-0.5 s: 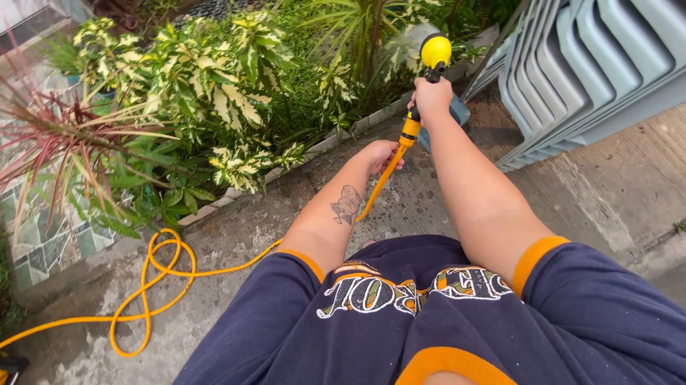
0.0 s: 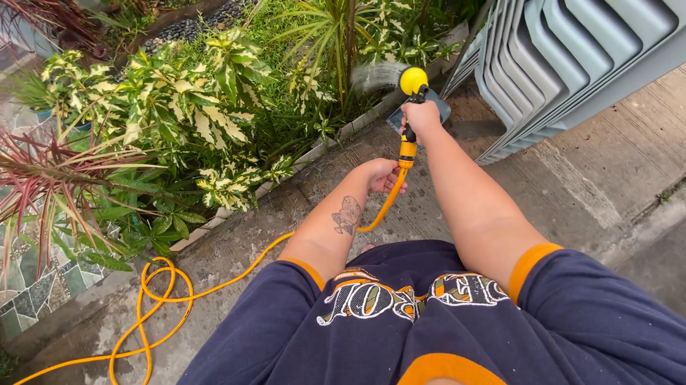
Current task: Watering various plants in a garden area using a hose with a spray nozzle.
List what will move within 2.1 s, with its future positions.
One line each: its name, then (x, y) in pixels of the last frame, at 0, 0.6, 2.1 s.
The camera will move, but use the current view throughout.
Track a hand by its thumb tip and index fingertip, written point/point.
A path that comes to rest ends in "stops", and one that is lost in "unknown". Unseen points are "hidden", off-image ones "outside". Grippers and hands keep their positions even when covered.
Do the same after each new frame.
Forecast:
yellow and black spray nozzle: (414, 94) (397, 101) outside
orange garden hose: (390, 200) (379, 204) (352, 152)
left hand: (403, 162)/(403, 175) (389, 166)/(390, 179) (346, 97)/(356, 101)
right hand: (401, 106)/(404, 110) (388, 112)/(390, 116) (325, 26)/(330, 32)

